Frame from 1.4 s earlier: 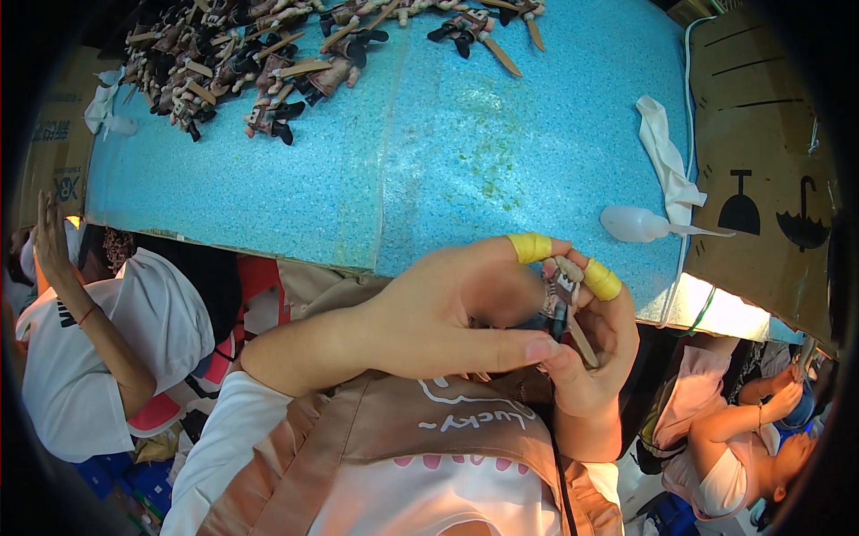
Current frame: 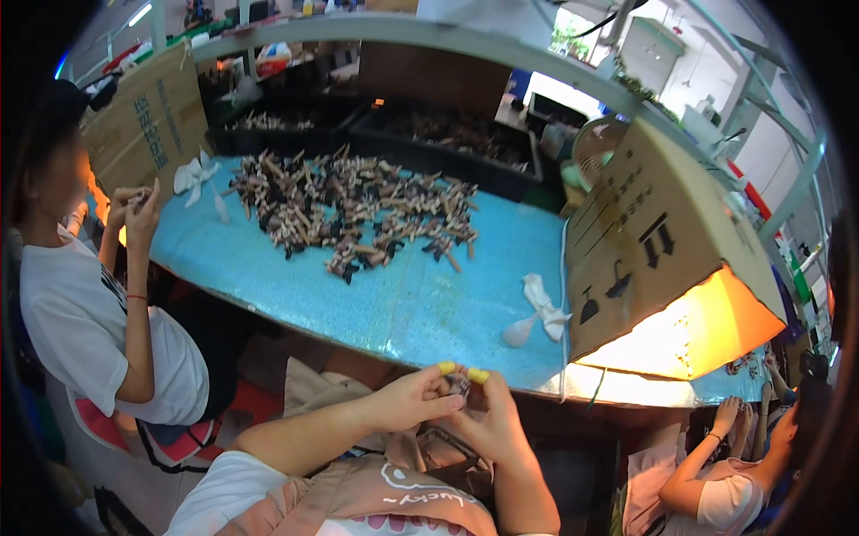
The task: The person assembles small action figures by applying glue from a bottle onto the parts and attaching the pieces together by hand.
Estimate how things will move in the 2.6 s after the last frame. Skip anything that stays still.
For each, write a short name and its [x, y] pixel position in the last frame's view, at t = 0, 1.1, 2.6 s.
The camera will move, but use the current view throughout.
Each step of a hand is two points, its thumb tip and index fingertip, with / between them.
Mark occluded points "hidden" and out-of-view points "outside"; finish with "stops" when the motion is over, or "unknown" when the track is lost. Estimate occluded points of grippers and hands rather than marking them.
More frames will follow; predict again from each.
small action figure with black boots: [456, 385] [444, 353] [453, 358]
left hand: [459, 392]/[464, 370] [350, 448]/[368, 434] [339, 463]/[338, 458]
right hand: [444, 412]/[464, 375] [432, 366]/[453, 335] [444, 375]/[462, 344]

